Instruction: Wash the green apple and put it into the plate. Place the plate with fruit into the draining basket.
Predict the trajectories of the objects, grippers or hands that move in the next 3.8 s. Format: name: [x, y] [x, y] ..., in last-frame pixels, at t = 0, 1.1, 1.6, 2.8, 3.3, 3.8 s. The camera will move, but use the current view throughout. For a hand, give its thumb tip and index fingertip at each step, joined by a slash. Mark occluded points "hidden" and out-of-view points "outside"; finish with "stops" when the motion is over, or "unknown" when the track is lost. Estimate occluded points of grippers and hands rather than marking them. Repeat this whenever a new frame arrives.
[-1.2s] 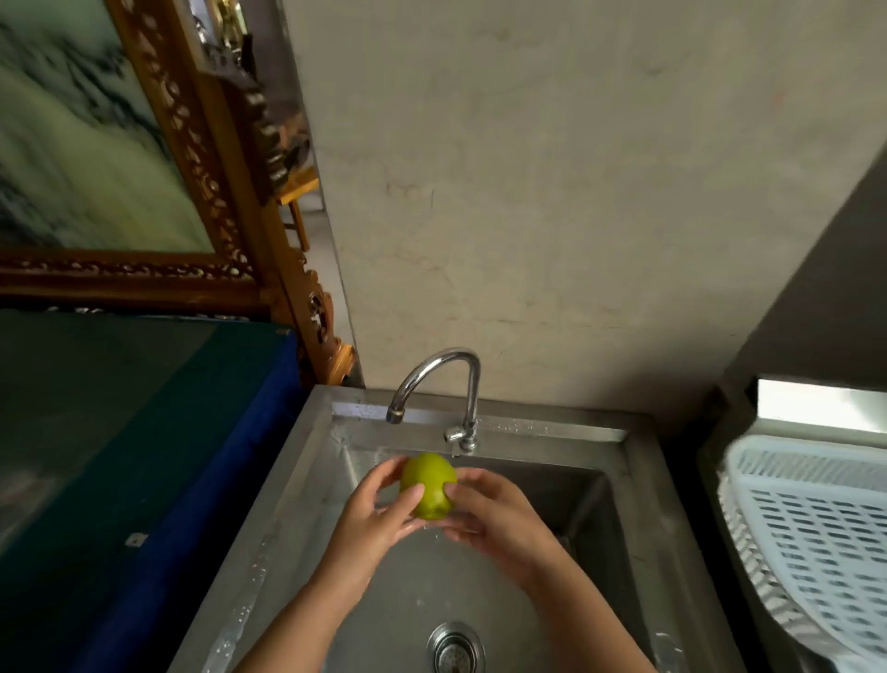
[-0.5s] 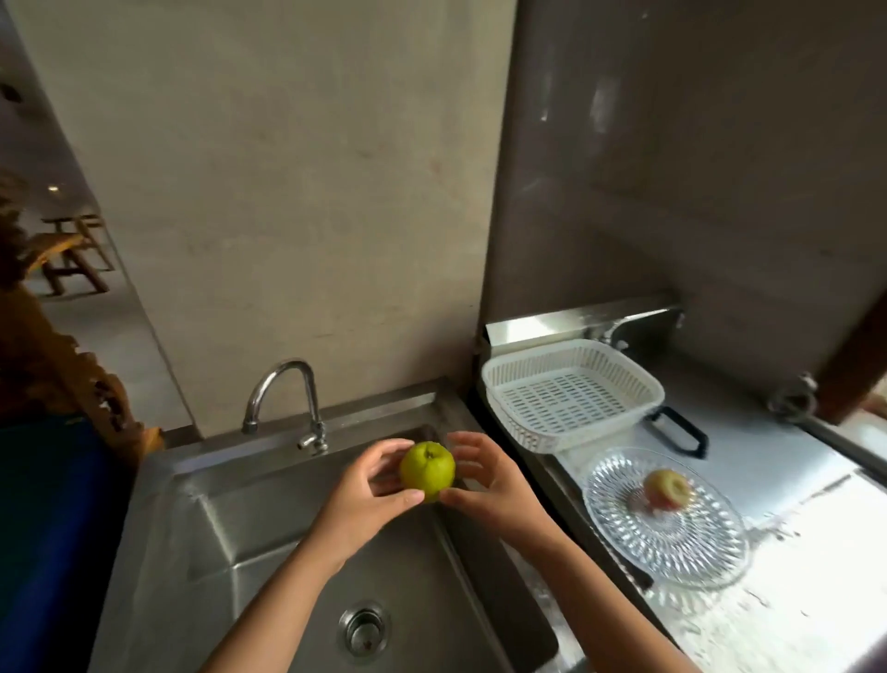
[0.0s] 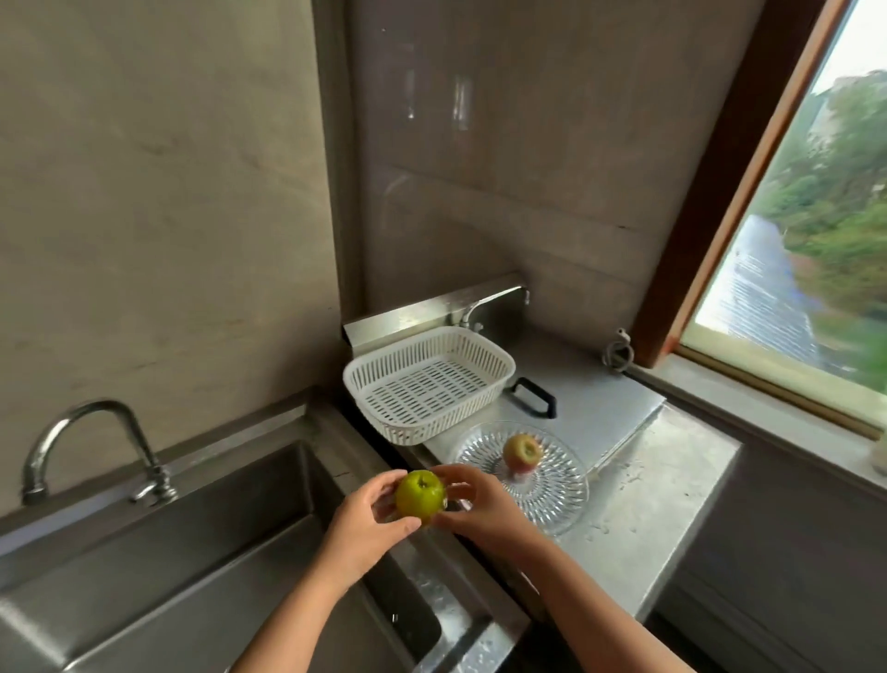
green apple: [420, 495] [526, 483] [525, 482] [509, 452] [448, 389] [427, 381]
clear patterned glass plate: [517, 479] [517, 479] [517, 479] [520, 451] [461, 390] [436, 379]
red-yellow apple: [523, 452] [523, 452] [523, 452] [512, 416] [453, 358] [430, 355]
left hand: [417, 526]/[412, 476] [528, 499]/[512, 465] [528, 499]/[503, 463] [469, 474]/[458, 453] [412, 414]/[399, 397] [396, 404]/[383, 390]
right hand: [427, 520]/[431, 469] [532, 498]/[531, 469] [541, 502]/[537, 472] [577, 430]/[561, 415] [510, 364]/[498, 357] [485, 361]/[474, 355]

